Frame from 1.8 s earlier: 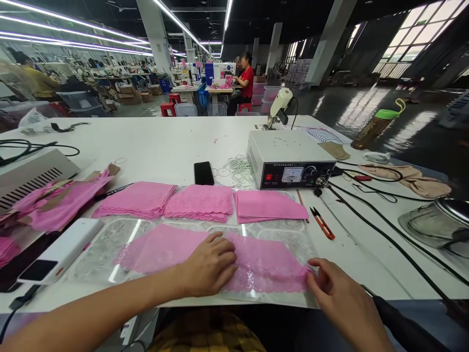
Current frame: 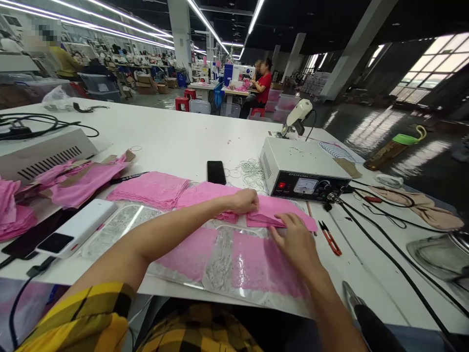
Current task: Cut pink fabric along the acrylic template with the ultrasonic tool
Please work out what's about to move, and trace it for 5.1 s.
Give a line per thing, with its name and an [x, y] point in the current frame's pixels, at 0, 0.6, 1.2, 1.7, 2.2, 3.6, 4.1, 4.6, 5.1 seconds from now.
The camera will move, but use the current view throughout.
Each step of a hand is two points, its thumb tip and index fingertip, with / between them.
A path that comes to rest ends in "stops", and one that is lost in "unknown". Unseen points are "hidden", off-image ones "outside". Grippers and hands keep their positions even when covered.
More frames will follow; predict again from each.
plain pink fabric piece: [276, 226] [270, 248] [278, 259] [268, 249] [268, 249] [267, 246] [268, 248] [275, 244] [198, 224]
plain pink fabric piece: hidden [271, 250] [276, 262] [265, 251] [265, 251] [263, 248] [264, 250] [261, 263] [261, 263]
right hand: [274, 225]/[274, 217] [304, 260]/[296, 250] [319, 278]/[308, 265] [322, 279]/[315, 264] [323, 276]/[319, 265] [318, 278]/[315, 270] [321, 282]/[317, 275] [294, 282]/[300, 272] [224, 253]/[223, 251]

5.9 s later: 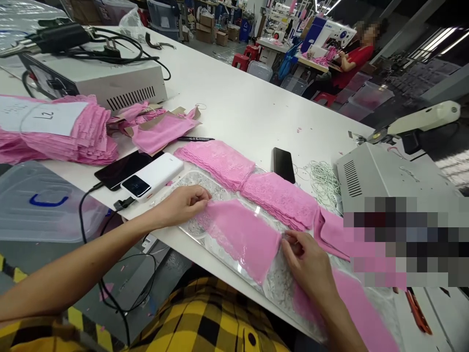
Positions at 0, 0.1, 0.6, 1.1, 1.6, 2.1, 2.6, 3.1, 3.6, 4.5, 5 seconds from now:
plain pink fabric piece: [245, 233] [244, 233] [241, 235] [250, 238] [248, 238] [250, 237] [256, 223] stops
plain pink fabric piece: [353, 305] [353, 305] [353, 305] [353, 305] [353, 305] [353, 305] [353, 305] [368, 307] [381, 314] [397, 324] [434, 329]
left hand: [206, 203]/[203, 208] [205, 203]/[202, 208] [208, 207]/[213, 207] [223, 231]/[232, 220] [228, 206]/[227, 211] [219, 225]/[228, 214] [250, 257]/[261, 251] [318, 302]/[340, 296] [313, 306]/[340, 304] [310, 307]/[330, 306] [364, 329]/[372, 334]
right hand: [284, 240]/[285, 237] [282, 238]/[281, 241] [276, 254]/[270, 245] [270, 269]/[261, 263] [271, 272]/[261, 265] [275, 274]/[264, 266] [329, 296]/[324, 285] outside/[400, 337] [409, 351]/[401, 348] outside outside

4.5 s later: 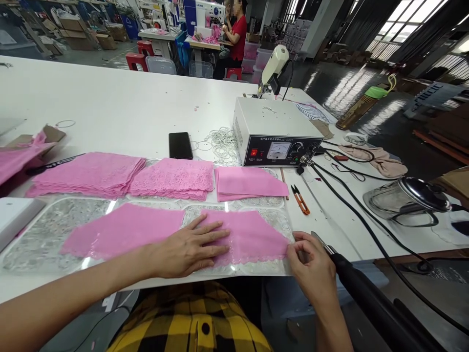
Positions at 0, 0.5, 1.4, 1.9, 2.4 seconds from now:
black ultrasonic cutting tool: [372, 301] [372, 301] [384, 306] [390, 309] [418, 306]
plain pink fabric piece: [245, 236] [253, 225] stops
left hand: [213, 263]/[232, 250] [248, 252]/[262, 249] [267, 263]/[285, 256] stops
right hand: [290, 246]/[292, 256] [302, 256]/[299, 252] unknown

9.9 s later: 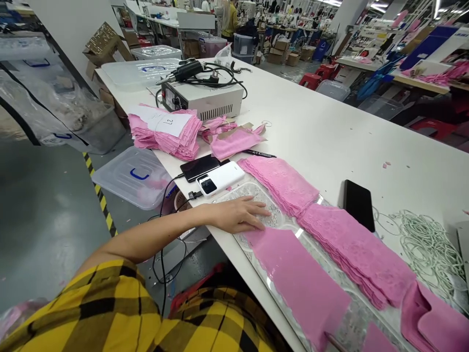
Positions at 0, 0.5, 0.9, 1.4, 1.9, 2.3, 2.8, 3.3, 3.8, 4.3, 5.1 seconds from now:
black ultrasonic cutting tool: hidden hidden hidden [318, 270] [313, 266] [315, 266] [320, 265] [337, 261] [338, 259] outside outside
left hand: [256, 230]/[264, 233] [236, 220]/[251, 237] [235, 220]/[247, 240] [237, 221]/[250, 238] [238, 224]/[253, 239] [239, 224]/[253, 239] [237, 223]/[252, 235] [235, 223]/[250, 236] [237, 221]/[251, 235] [251, 235]/[266, 237] [315, 336]/[329, 308]

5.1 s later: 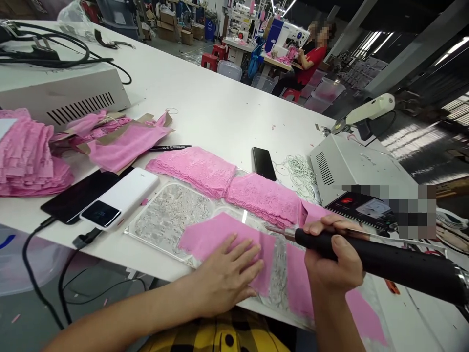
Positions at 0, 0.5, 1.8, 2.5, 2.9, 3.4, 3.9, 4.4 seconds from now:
black ultrasonic cutting tool: [374, 259] [390, 271] [341, 249] [291, 216] [287, 215] [275, 217] [268, 219] [255, 218]
left hand: [260, 295]/[264, 263] [266, 309]/[272, 279] [243, 288]/[245, 267] [184, 264]/[192, 251] [183, 265]/[192, 251] [183, 264]/[189, 249] [182, 265]/[187, 250] [181, 266]/[184, 250]
right hand: [334, 239]/[337, 230] [346, 254]/[348, 244] [327, 241]/[331, 232] [259, 207]/[263, 202] [259, 208]/[262, 204] [249, 210]/[251, 207] [243, 213]/[246, 207] [232, 215]/[235, 211]

